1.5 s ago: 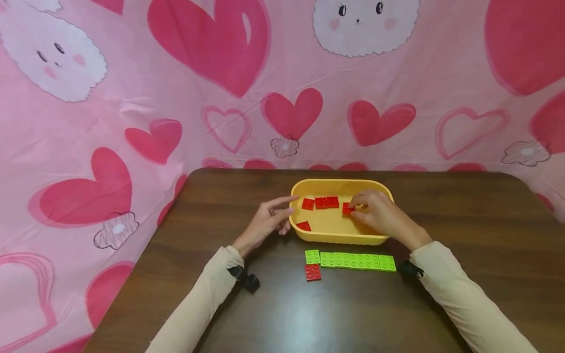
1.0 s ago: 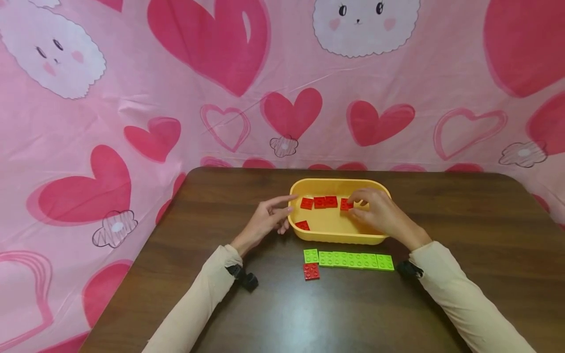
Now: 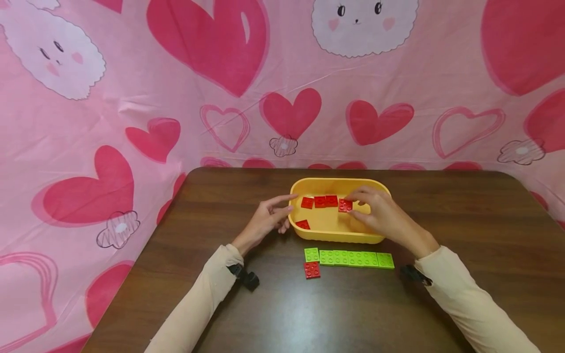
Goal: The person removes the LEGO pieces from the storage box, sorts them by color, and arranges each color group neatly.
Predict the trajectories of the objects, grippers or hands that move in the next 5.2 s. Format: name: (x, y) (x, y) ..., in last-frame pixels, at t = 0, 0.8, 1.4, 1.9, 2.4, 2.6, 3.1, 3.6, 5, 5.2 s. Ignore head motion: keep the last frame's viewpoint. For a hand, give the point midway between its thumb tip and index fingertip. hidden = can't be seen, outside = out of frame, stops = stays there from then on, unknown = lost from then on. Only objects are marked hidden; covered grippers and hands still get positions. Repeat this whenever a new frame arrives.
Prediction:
red square LEGO plate: (345, 206) (344, 221) (342, 234) (334, 261) (329, 275) stops
right hand: (348, 209) (346, 227) (344, 242) (336, 268) (331, 280) (329, 281) (330, 276) (339, 253) (310, 219) (307, 225)

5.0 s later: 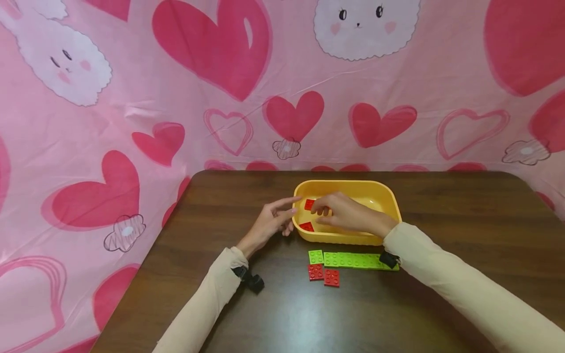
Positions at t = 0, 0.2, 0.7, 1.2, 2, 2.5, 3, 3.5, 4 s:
red square LEGO plate: (306, 227) (306, 227) (307, 225) (331, 207) (336, 215) (335, 215) (337, 216) (339, 214) (341, 207)
right hand: (313, 221) (310, 227) (310, 227) (332, 213) (345, 215) (341, 219) (342, 222) (341, 219) (345, 212)

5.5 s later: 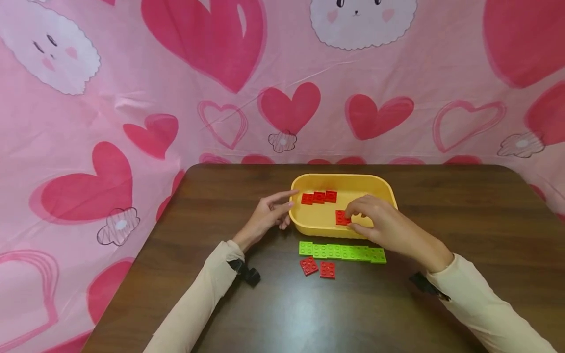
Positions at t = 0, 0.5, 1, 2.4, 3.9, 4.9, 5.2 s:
red square LEGO plate: (343, 218) (346, 241) (345, 273) (331, 270) (337, 267) stops
right hand: (348, 226) (352, 254) (349, 282) (329, 280) (339, 237) (343, 198) (333, 199)

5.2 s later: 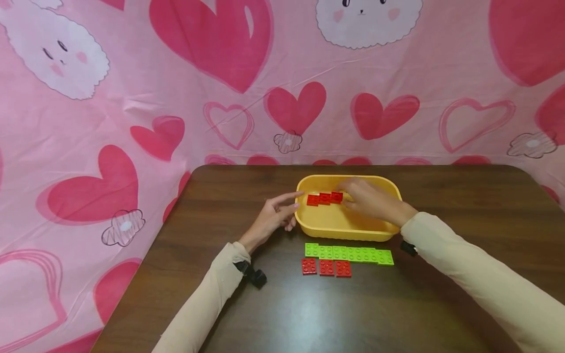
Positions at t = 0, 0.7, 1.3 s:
red square LEGO plate: (336, 197) (341, 204) (350, 215)
right hand: (339, 200) (340, 209) (354, 207)

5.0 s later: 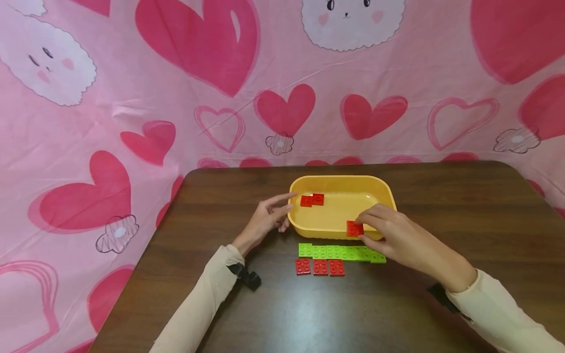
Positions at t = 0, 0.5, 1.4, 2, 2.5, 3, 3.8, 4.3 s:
red square LEGO plate: (355, 228) (358, 254) (347, 269) stops
right hand: (360, 236) (362, 262) (348, 274) (355, 267) (362, 245) (364, 225) (348, 209) (330, 200)

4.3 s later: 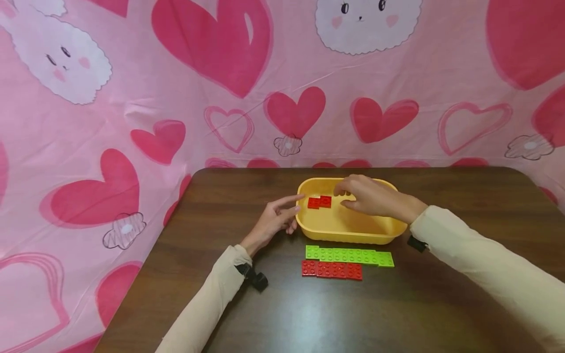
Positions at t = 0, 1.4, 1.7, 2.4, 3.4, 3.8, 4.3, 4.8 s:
red square LEGO plate: (326, 201) (323, 200) (325, 204) (328, 212) (334, 217) (335, 215) (345, 215) (354, 219)
right hand: (339, 202) (324, 202) unknown

